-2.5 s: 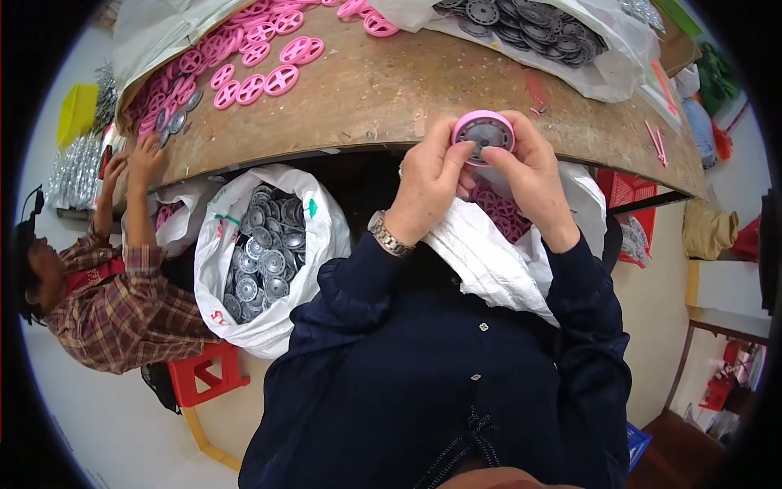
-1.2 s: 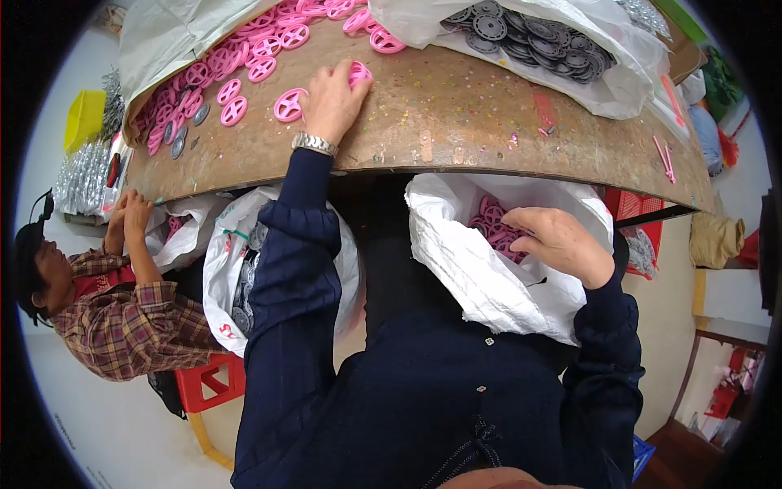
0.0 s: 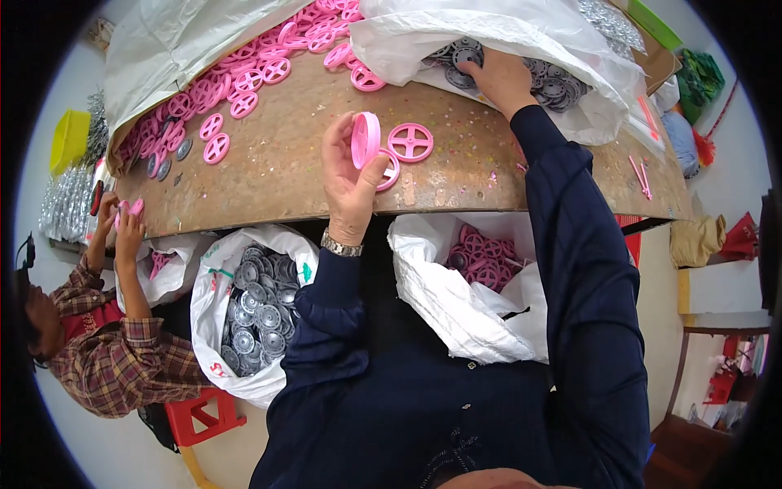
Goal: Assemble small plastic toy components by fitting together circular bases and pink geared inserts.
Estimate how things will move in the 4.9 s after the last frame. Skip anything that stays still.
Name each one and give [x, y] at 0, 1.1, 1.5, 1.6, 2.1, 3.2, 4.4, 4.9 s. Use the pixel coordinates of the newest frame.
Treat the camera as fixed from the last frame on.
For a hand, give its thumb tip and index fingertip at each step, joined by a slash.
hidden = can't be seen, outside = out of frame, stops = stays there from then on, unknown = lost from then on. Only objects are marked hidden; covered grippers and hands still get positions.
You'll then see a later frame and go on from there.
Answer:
pink spoked wheel: [365, 139] [432, 172] [467, 210] [469, 213] [468, 211] [489, 228] hidden hidden
grey round disc: [467, 55] [480, 145] [460, 199] [462, 201] [471, 198] [479, 218] hidden hidden
pink spoked wheel: [381, 170] [381, 170] [381, 170] [381, 170] [381, 170] [381, 170] [403, 161] [401, 158]
left hand: [386, 155]/[349, 113] [432, 171]/[422, 127] [460, 220]/[462, 148] [463, 221]/[464, 150] [464, 216]/[455, 175] [471, 215]/[474, 200] [423, 171]/[395, 129] [415, 171]/[399, 137]
right hand: [461, 65]/[481, 50] [499, 143]/[494, 146] [475, 186]/[478, 187] [475, 189]/[480, 189] [486, 194]/[494, 189] [488, 209]/[484, 201] [526, 253]/[523, 235] [495, 127]/[494, 118]

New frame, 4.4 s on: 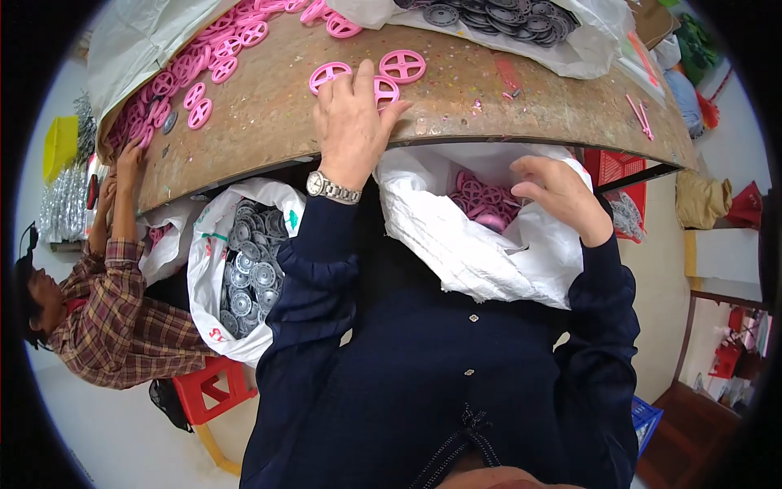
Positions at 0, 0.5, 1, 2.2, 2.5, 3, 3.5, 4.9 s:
pink spoked wheel: [379, 93] [378, 93] [373, 95] [419, 113] [422, 101] [438, 118] [445, 120] [485, 207]
grey round disc: hidden hidden hidden [428, 108] [436, 104] [440, 119] [446, 128] [485, 208]
left hand: [404, 106]/[371, 66] [397, 108]/[378, 75] [394, 107]/[369, 73] [437, 137]/[401, 65] [441, 134]/[401, 69] [438, 126]/[436, 103] [435, 126]/[438, 112] [431, 83]/[403, 55]
right hand: [521, 187]/[517, 169] [476, 59]/[476, 51] [433, 21]/[457, 13] [437, 88]/[444, 95] [447, 87]/[453, 91] [449, 99]/[459, 100] [456, 117]/[449, 108] [516, 191]/[510, 167]

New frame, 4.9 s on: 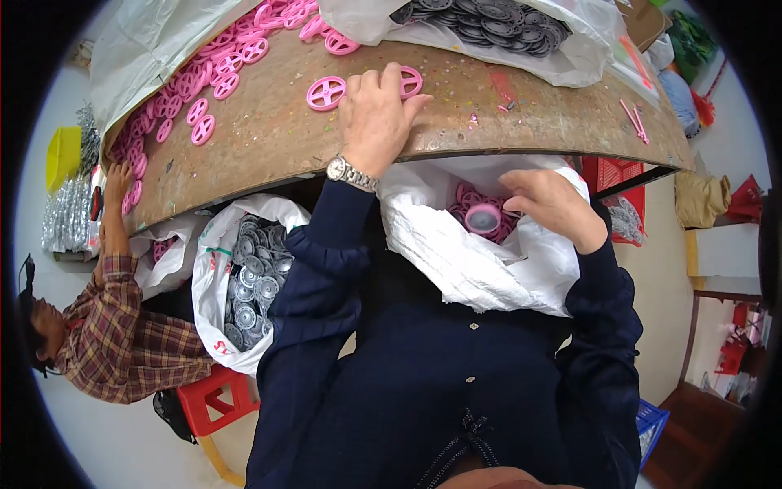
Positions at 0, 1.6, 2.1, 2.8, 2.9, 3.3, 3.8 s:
pink spoked wheel: [403, 82] [422, 94] [420, 95] [435, 109] [438, 113] [445, 125] [452, 133]
grey round disc: hidden hidden [473, 36] [449, 111] [446, 116] [446, 131] [453, 141]
left hand: [426, 99]/[397, 71] [436, 113]/[410, 63] [436, 118]/[399, 58] [399, 95]/[438, 88] [404, 97]/[441, 92] [428, 120]/[446, 114] [447, 145]/[449, 125]
right hand: [512, 202]/[505, 179] [474, 26]/[502, 22] [476, 29]/[484, 38] [456, 100]/[458, 97] [454, 105]/[458, 99] [456, 119]/[456, 102] [460, 129]/[460, 120]

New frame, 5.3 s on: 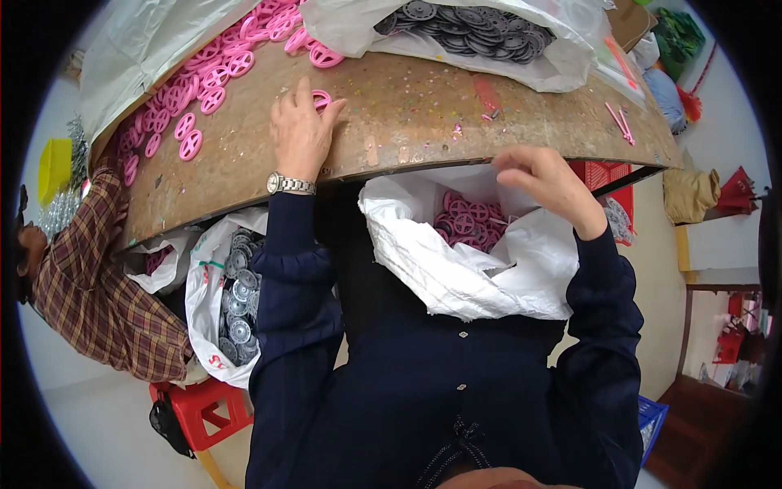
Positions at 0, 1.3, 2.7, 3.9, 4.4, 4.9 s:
pink spoked wheel: [314, 101] [380, 121] [423, 137] [435, 141] [464, 187] hidden
grey round disc: hidden hidden [428, 138] [436, 143] [465, 190] hidden
left hand: [339, 102]/[307, 78] [399, 138]/[365, 86] [388, 118]/[430, 114] [429, 157]/[424, 123] [384, 129]/[374, 93] [337, 68]/[316, 28]
right hand: [508, 176]/[504, 164] [480, 12]/[493, 5] [443, 126]/[444, 115] [445, 148]/[441, 132] [477, 193]/[472, 177] [478, 232]/[474, 215]

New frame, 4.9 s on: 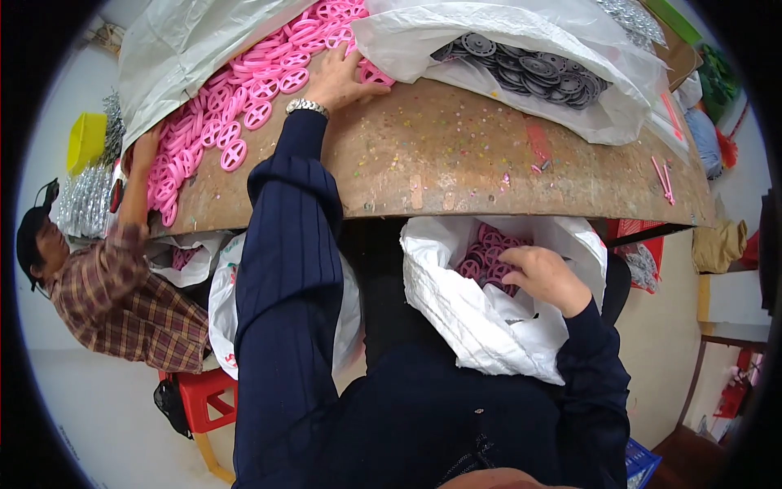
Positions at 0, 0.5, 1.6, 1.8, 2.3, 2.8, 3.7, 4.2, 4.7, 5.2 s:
pink spoked wheel: [378, 77] [380, 76] [396, 163] [399, 163] [429, 190] [465, 207] [447, 167] [455, 171] [459, 173] [461, 175]
left hand: [386, 90]/[366, 44] [390, 90]/[383, 57] [405, 179]/[388, 122] [406, 167]/[394, 123] [428, 168]/[424, 159] [432, 172]/[457, 174] [445, 166]/[447, 153] [455, 165]/[457, 158] [445, 164]/[447, 156] unknown
right hand: [508, 278]/[507, 260] [498, 290]/[495, 270] [500, 281]/[495, 260] [494, 257]/[489, 240] [454, 170]/[448, 153] [490, 182]/[473, 168] [544, 71]/[558, 70] [551, 72]/[559, 73] [528, 76]/[541, 65] [546, 96]/[555, 80]

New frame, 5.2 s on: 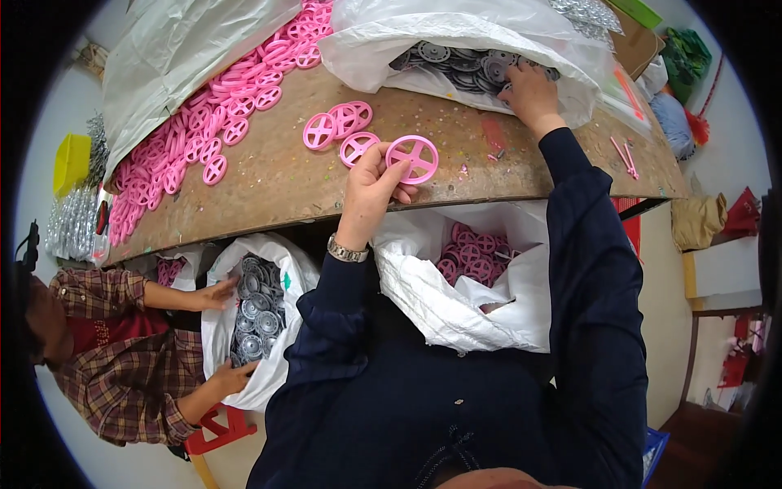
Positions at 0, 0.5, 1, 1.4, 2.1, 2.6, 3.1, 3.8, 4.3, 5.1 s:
pink spoked wheel: [416, 160] [417, 160] [434, 169] [433, 179] [449, 189] [458, 200] [488, 228] hidden hidden hidden
grey round disc: hidden [493, 100] [436, 150] [434, 174] [449, 197] [458, 204] [488, 231] hidden hidden hidden
pink spoked wheel: [359, 150] [359, 150] [359, 150] [359, 150] [359, 150] [359, 150] [359, 150] [386, 145] [394, 147] [441, 172]
right hand: [502, 93]/[510, 77] [494, 86]/[494, 76] [463, 158]/[460, 150] [460, 197]/[452, 188] [458, 196]/[452, 187] [453, 206]/[450, 190] [483, 226]/[484, 217] [502, 86]/[501, 69] [507, 65]/[509, 58] [464, 157]/[465, 156]

